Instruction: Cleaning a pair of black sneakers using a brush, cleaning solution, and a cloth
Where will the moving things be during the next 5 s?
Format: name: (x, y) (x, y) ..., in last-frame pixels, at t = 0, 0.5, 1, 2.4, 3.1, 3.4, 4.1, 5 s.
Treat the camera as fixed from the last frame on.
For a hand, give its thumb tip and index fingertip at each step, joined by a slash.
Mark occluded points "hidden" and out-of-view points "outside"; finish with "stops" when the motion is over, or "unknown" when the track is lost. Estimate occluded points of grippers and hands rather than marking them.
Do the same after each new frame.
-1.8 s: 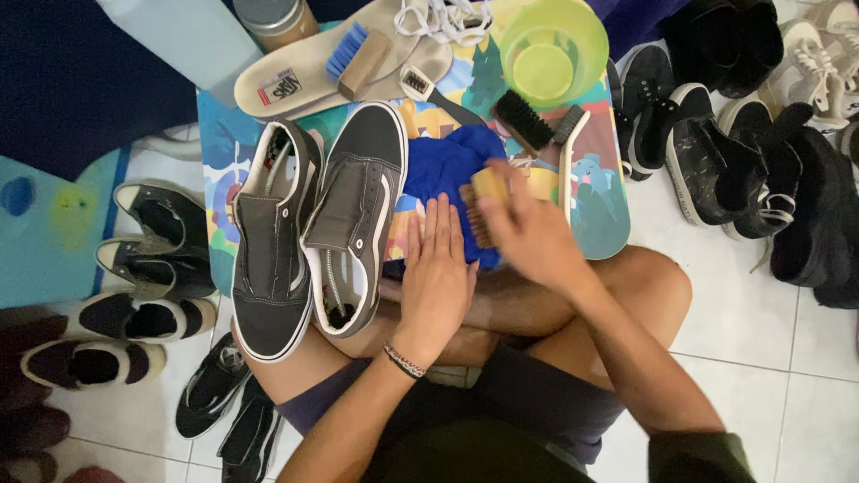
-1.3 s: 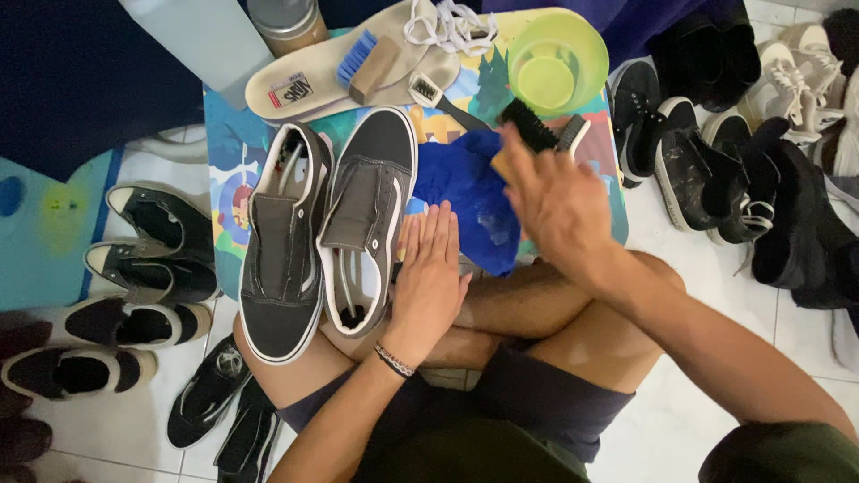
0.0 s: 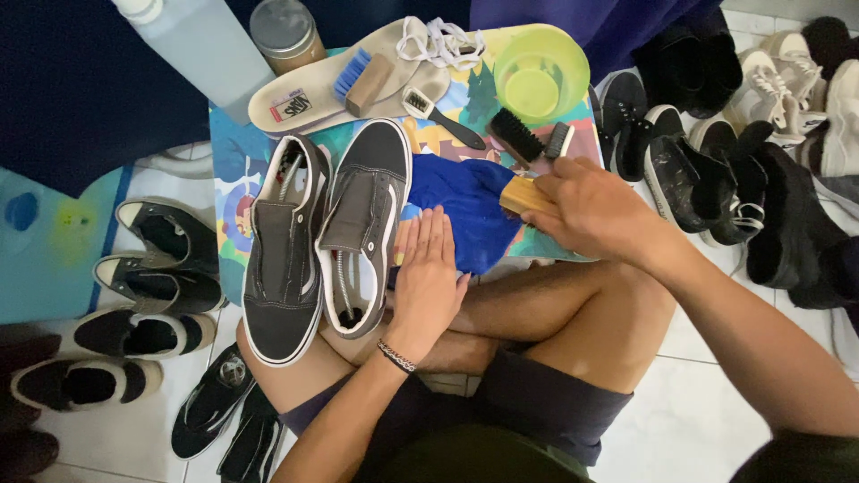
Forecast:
wooden brush with brown bristles: (529, 200) (464, 171) (387, 207) (417, 149) (544, 68) (544, 66) (390, 200) (411, 124)
black sneaker with white stripe: (364, 223) (364, 223) (363, 205) stops
blue cloth: (464, 204) (442, 153) stops
left hand: (467, 277)/(444, 218) (438, 281)/(423, 267) (350, 251)/(359, 248) (359, 261)/(352, 268) (359, 258)/(354, 252) (357, 257)/(350, 268) (349, 259)/(346, 251) (330, 244)/(330, 258)
right hand: (529, 217)/(536, 198) (463, 185)/(459, 155) (407, 239)/(378, 196) (398, 193)/(423, 132) (518, 86)/(566, 36) (514, 86)/(567, 42) (379, 244)/(397, 177) (386, 174)/(415, 104)

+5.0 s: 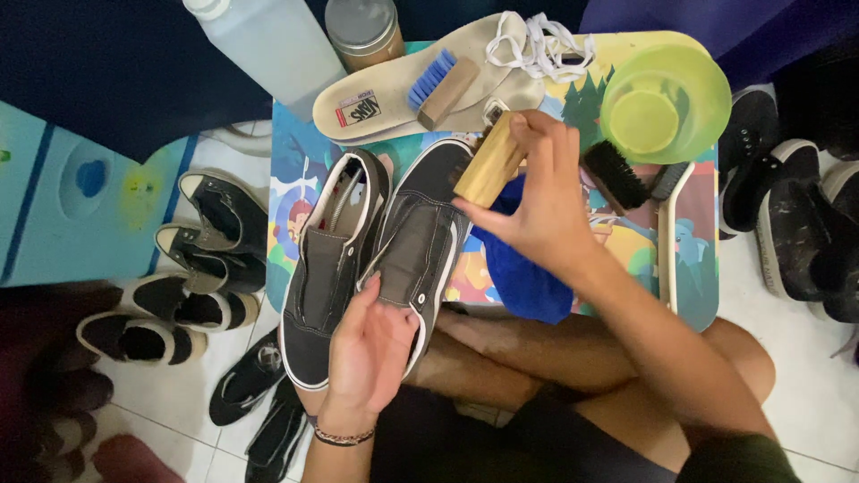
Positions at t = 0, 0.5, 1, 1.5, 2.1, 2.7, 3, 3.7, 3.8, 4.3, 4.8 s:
wooden brush with brown bristles: (490, 161) (487, 164) (483, 168) (459, 243) (677, 99) (654, 94) (649, 93) (661, 92) (669, 86) (572, 165) (560, 209)
left hand: (377, 281)/(374, 298) (376, 284)/(373, 295) (377, 287)/(378, 284) (376, 284)/(376, 284) (415, 294)/(408, 272) (414, 295)/(412, 262) (414, 294)/(412, 263) (414, 294)/(414, 264) (404, 289)/(409, 260) (416, 296)/(415, 262) (411, 294)/(412, 266)
right hand: (450, 213)/(498, 139) (457, 216)/(490, 138) (457, 226)/(482, 143) (452, 299)/(451, 211) (636, 106)/(725, 64) (612, 105)/(699, 64) (610, 107)/(694, 64) (619, 106)/(710, 65) (623, 104)/(716, 59) (574, 180)/(605, 134) (547, 244)/(572, 176)

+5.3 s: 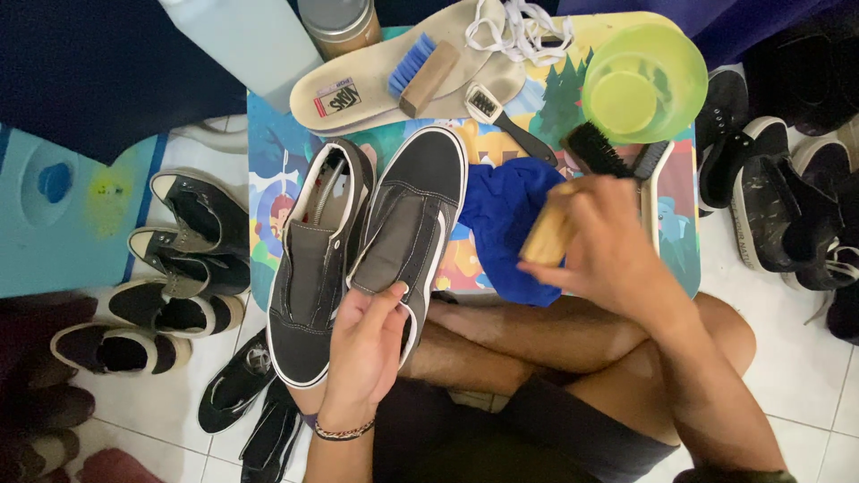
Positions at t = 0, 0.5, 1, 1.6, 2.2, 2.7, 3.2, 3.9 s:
wooden brush with brown bristles: (549, 231) (541, 222) (415, 270) (419, 294) (422, 314) (433, 339) (376, 254) (352, 299)
black sneaker with white stripe: (408, 231) (406, 231) (398, 223) (404, 221) (402, 227) (395, 228) (400, 260) (386, 262)
left hand: (401, 286)/(395, 265) (390, 283)/(389, 260) (364, 266)/(381, 260) (360, 267)/(385, 248) (358, 268)/(388, 246) (306, 266)/(383, 224) (435, 315)/(445, 319) (428, 320)/(431, 303)
right hand: (520, 264)/(557, 193) (514, 262)/(553, 195) (411, 318)/(424, 232) (411, 340)/(417, 262) (424, 366)/(419, 279) (435, 395)/(422, 298) (357, 307)/(384, 234) (344, 354)/(354, 279)

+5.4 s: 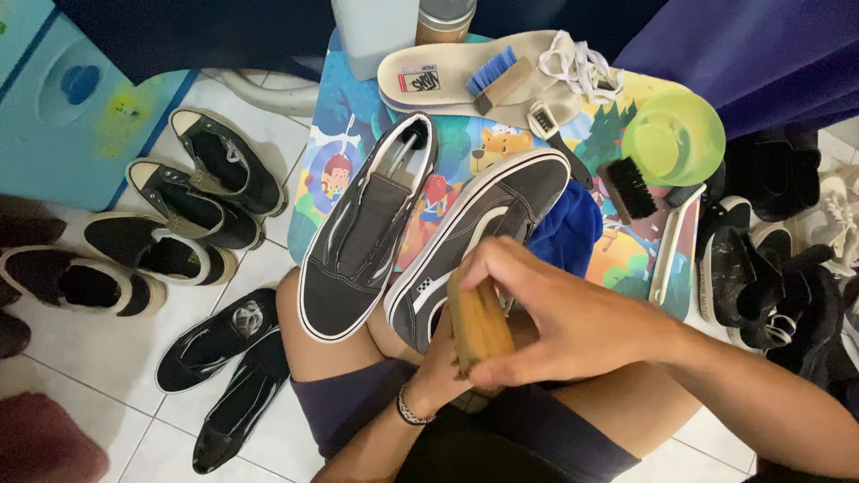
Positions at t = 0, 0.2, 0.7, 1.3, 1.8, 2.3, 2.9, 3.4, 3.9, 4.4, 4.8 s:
wooden brush with brown bristles: (481, 322) (537, 192) (601, 231) (656, 252) stops
black sneaker with white stripe: (470, 236) (465, 247) (477, 238) (472, 223) (473, 220) (474, 223) (472, 222) (486, 224) (479, 227) (484, 225) (474, 224)
blue cloth: (566, 231) (566, 231) (566, 231) (566, 231) (566, 221) (528, 167) (544, 169) (513, 212) (527, 250) (510, 278) (509, 278)
left hand: (494, 296)/(487, 313) (495, 292)/(488, 310) (476, 284)/(473, 305) (492, 263)/(484, 229) (479, 250)/(476, 220) (484, 244)/(480, 222) (478, 248)/(470, 227) (479, 236)/(478, 237) (463, 235)/(465, 228) (463, 233)/(465, 231) (455, 236)/(460, 224)
right hand: (469, 355)/(476, 289) (506, 237)/(549, 180) (599, 273)/(619, 202) (545, 288)/(577, 244) (602, 206)/(610, 194) (538, 213)/(520, 189) (518, 198)/(518, 168) (520, 216)/(521, 192) (548, 227)/(549, 208) (498, 269)/(513, 235) (509, 214)/(511, 210)

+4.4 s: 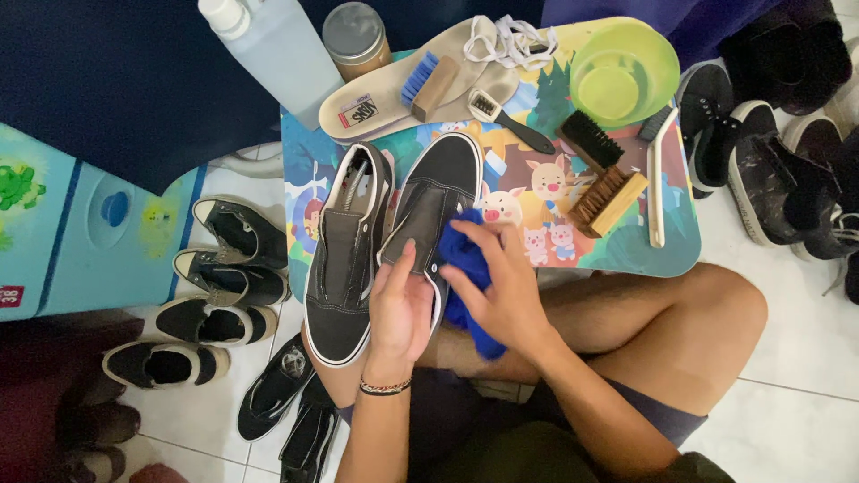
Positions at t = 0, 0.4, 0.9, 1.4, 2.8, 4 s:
black sneaker with white stripe: (427, 228) (426, 228) (428, 223) (428, 230) (440, 242) (449, 257)
blue cloth: (467, 268) (476, 268) (481, 255) (471, 267) (515, 244) (496, 256)
left hand: (409, 241)/(411, 239) (409, 245)/(415, 232) (413, 244)/(414, 234) (414, 243)/(415, 231) (467, 279)/(469, 272) (466, 297)/(486, 332)
right hand: (452, 264)/(454, 229) (453, 209)/(454, 205) (453, 200)/(454, 202) (452, 210)/(454, 209) (529, 207)/(521, 198) (488, 247)/(475, 213)

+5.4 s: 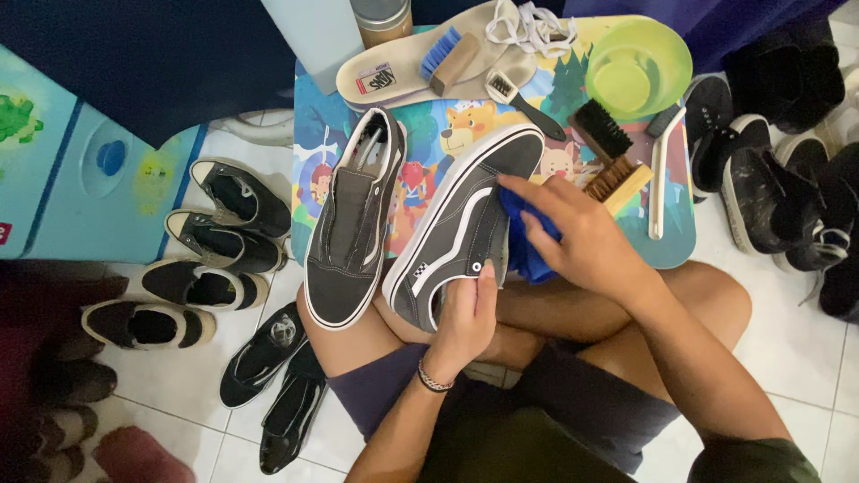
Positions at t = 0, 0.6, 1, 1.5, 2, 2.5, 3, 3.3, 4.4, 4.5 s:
blue cloth: (526, 236) (538, 257) (541, 252) (544, 250) (518, 252) (553, 254) (536, 231) (537, 237) (534, 237) (530, 239)
left hand: (478, 269)/(485, 292) (472, 280)/(492, 298) (472, 282)/(483, 313) (475, 284)/(488, 314) (474, 279)/(482, 314) (472, 281)/(482, 313) (479, 274)/(486, 310) (481, 272)/(495, 303) (493, 268)/(490, 269) (485, 270)/(476, 301)
right hand: (522, 217)/(502, 188) (535, 252)/(505, 215) (538, 235)/(526, 196) (521, 213)/(509, 198) (512, 245)/(493, 232) (531, 210)/(523, 196) (529, 245)/(512, 229) (527, 242)/(509, 226) (511, 214)/(499, 204) (505, 211)/(496, 200)

